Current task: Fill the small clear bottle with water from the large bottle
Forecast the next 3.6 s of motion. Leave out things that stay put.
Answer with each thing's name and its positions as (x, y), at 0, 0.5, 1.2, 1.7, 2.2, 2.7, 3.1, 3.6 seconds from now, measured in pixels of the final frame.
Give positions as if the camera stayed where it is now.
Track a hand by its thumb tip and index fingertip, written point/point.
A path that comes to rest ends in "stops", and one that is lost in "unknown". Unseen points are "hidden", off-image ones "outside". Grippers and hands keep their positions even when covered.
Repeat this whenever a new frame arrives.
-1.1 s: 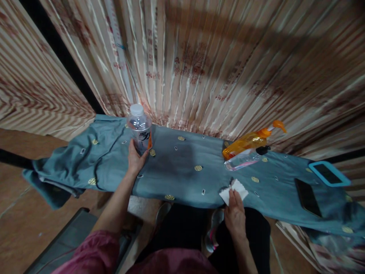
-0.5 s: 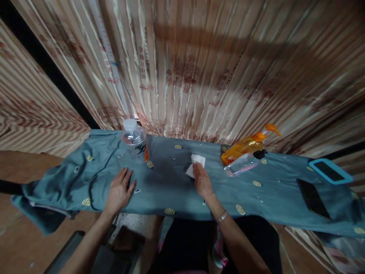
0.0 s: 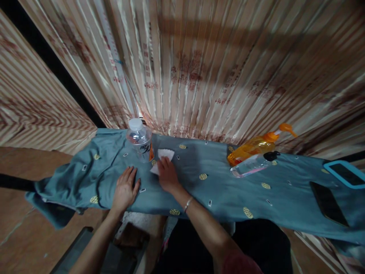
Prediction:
white paper tissue: (163, 161) (240, 193) (217, 172) (202, 165) (166, 155) (217, 197) (212, 195) (182, 176)
right hand: (157, 173)/(158, 163) (222, 200)/(227, 188) (201, 180)/(205, 170) (192, 175)/(195, 166) (157, 168)/(158, 158) (210, 209)/(212, 196) (211, 193)/(212, 187) (185, 183)/(189, 173)

